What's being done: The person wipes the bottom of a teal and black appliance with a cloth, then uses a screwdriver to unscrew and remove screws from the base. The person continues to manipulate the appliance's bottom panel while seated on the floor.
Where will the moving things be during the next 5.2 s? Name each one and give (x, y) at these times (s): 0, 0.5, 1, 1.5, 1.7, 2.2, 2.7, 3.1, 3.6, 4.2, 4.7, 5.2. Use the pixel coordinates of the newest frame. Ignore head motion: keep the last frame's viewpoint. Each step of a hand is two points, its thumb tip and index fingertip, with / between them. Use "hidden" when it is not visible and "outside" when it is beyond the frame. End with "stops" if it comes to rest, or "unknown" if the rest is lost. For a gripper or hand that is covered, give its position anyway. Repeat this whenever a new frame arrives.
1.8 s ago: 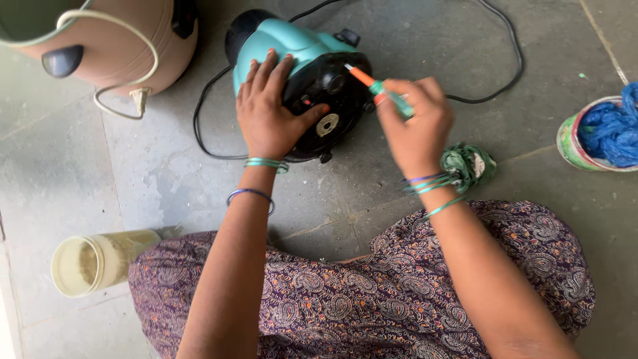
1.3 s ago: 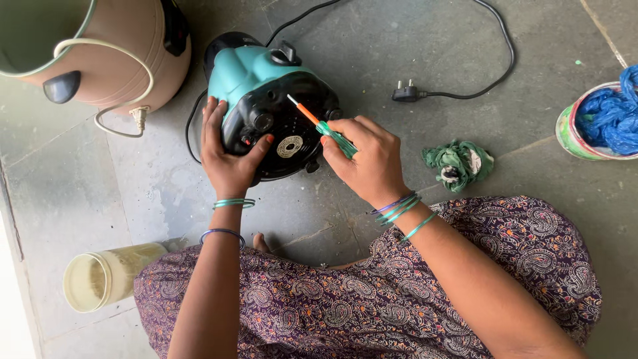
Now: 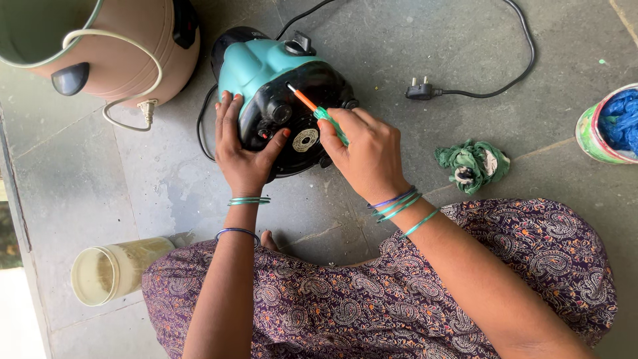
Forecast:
teal and black mixer grinder base: (284, 100) (288, 97) (288, 96) (286, 100) (282, 103) (272, 110) stops
orange and green screwdriver: (321, 114) (344, 94) (329, 107) (341, 102) (390, 80) (368, 108) (356, 115) (356, 112) (350, 116) (348, 123) (344, 123) (347, 118)
left hand: (286, 131)/(239, 97) (298, 126)/(256, 88) (298, 125)/(255, 87) (290, 129)/(248, 95) (286, 134)/(241, 102) (267, 147)/(218, 120) stops
right hand: (323, 121)/(328, 111) (349, 106)/(349, 85) (328, 117)/(335, 103) (351, 102)/(353, 106) (403, 86)/(397, 87) (376, 103)/(380, 102) (363, 111)/(369, 110) (364, 110)/(368, 111) (355, 112)/(361, 114) (348, 132)/(355, 124) (342, 128)/(349, 122) (350, 117)/(353, 121)

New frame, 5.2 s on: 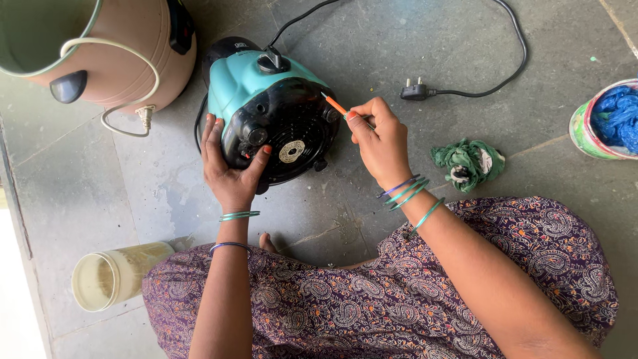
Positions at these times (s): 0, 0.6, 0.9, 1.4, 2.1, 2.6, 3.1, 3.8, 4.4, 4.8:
orange and green screwdriver: (347, 115) (350, 114) (359, 110) (377, 135) (373, 132) (368, 137) (363, 143) (369, 143) (370, 136) (361, 136)
left hand: (268, 146)/(220, 122) (270, 143)/(222, 118) (272, 142)/(225, 117) (274, 139)/(227, 113) (278, 136)/(228, 110) (279, 133)/(230, 108) (281, 131)/(233, 104) stops
right hand: (349, 113)/(353, 117) (357, 111)/(359, 116) (360, 115)/(370, 106) (377, 141)/(380, 136) (372, 138)/(377, 132) (367, 142)/(370, 135) (364, 148)/(366, 145) (364, 147)/(370, 142) (372, 141)/(372, 134) (361, 136)/(364, 136)

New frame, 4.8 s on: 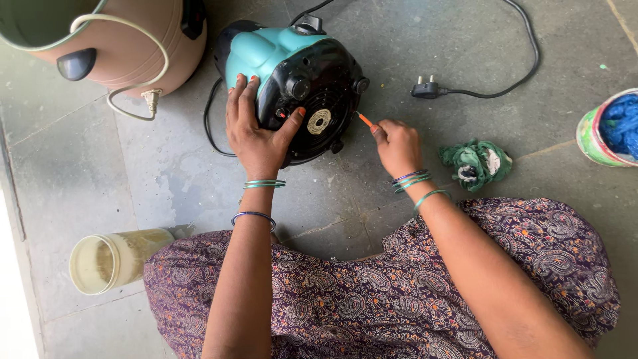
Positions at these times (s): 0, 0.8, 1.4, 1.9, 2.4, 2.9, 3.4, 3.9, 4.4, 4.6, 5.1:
teal and black mixer grinder base: (292, 89) (295, 86) (292, 86) (303, 81) (315, 74) (317, 70) (311, 72) (301, 76) (300, 76) (304, 75) (319, 70)
orange and green screwdriver: (374, 127) (383, 124) (377, 123) (379, 121) (384, 123) (375, 129) (375, 129) (373, 130) (366, 156) stops
left hand: (301, 110)/(256, 80) (301, 113)/(256, 84) (299, 112)/(254, 83) (313, 101)/(271, 67) (325, 97)/(293, 50) (329, 99)/(298, 48) (317, 101)/(283, 54) (295, 110)/(255, 69) (272, 104)/(254, 69) (252, 89)/(265, 63) (285, 65)/(297, 45)
right hand: (374, 127)/(376, 128) (377, 130)/(385, 121) (377, 119)/(377, 127) (380, 121)/(380, 128) (381, 125)/(389, 125) (373, 132)/(382, 132) (373, 132)/(382, 132) (373, 135)/(380, 134) (367, 158)/(375, 156) stops

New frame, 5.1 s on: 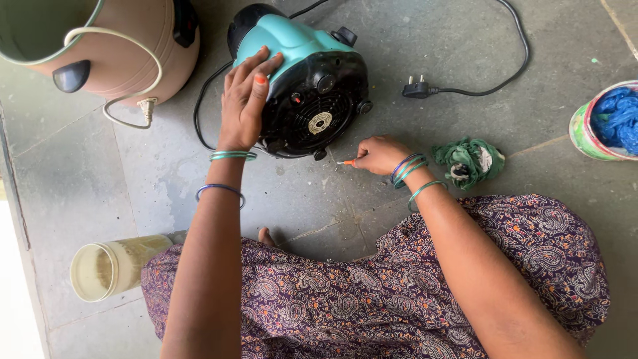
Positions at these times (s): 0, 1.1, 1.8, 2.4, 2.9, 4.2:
orange and green screwdriver: (356, 162) (355, 154) (354, 153) (355, 152) (357, 147) (349, 123)
left hand: (267, 76)/(280, 57) (281, 71)/(282, 59) (281, 70)/(281, 60) (286, 76)/(279, 61) (303, 90)/(279, 61) (277, 67)/(278, 56)
right hand: (355, 165)/(364, 163) (353, 157)/(361, 155) (352, 155)/(361, 153) (352, 156)/(361, 155) (351, 154)/(362, 149) (349, 135)/(353, 125)

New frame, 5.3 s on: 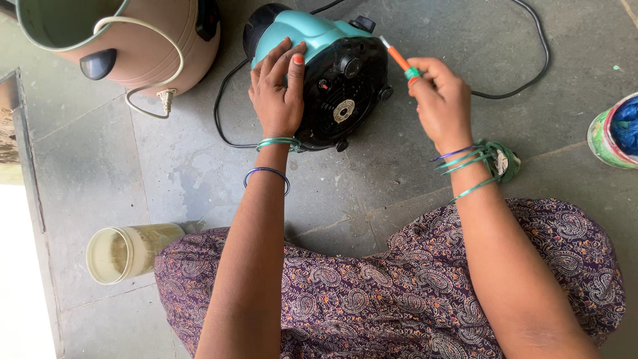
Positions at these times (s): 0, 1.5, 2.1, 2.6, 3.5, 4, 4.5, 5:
orange and green screwdriver: (410, 71) (412, 86) (389, 125) (376, 148) (336, 150) (347, 123) (341, 150) (395, 127)
left hand: (301, 58)/(304, 49) (291, 59)/(303, 47) (298, 59)/(303, 48) (289, 60)/(304, 48) (284, 62)/(303, 50) (285, 62)/(304, 50) (289, 63)/(304, 50) (290, 63)/(303, 50)
right hand: (415, 78)/(409, 65) (415, 94)/(418, 85) (389, 127)/(392, 122) (381, 145)/(379, 144) (346, 152)/(339, 148) (364, 124)/(354, 119) (352, 150)/(345, 146) (402, 125)/(398, 123)

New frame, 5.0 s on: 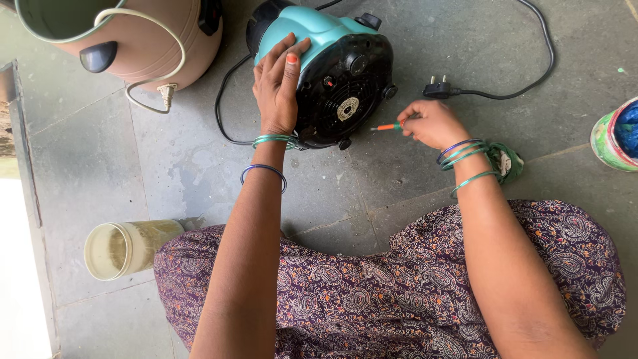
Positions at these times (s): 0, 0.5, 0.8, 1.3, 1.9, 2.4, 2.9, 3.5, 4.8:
orange and green screwdriver: (397, 126) (400, 121) (420, 78) (420, 80) (408, 74) (412, 77) (405, 76) (408, 73) (406, 70)
left hand: (294, 58)/(307, 46) (299, 57)/(307, 46) (308, 59)/(308, 46) (309, 60)/(307, 46) stops
right hand: (404, 124)/(400, 122) (408, 119)/(406, 114) (428, 85)/(426, 79) (431, 83)/(426, 78) (418, 77)/(413, 67) (415, 86)/(418, 72) (411, 83)/(411, 69) (410, 79)/(411, 67) (408, 75)/(405, 63)

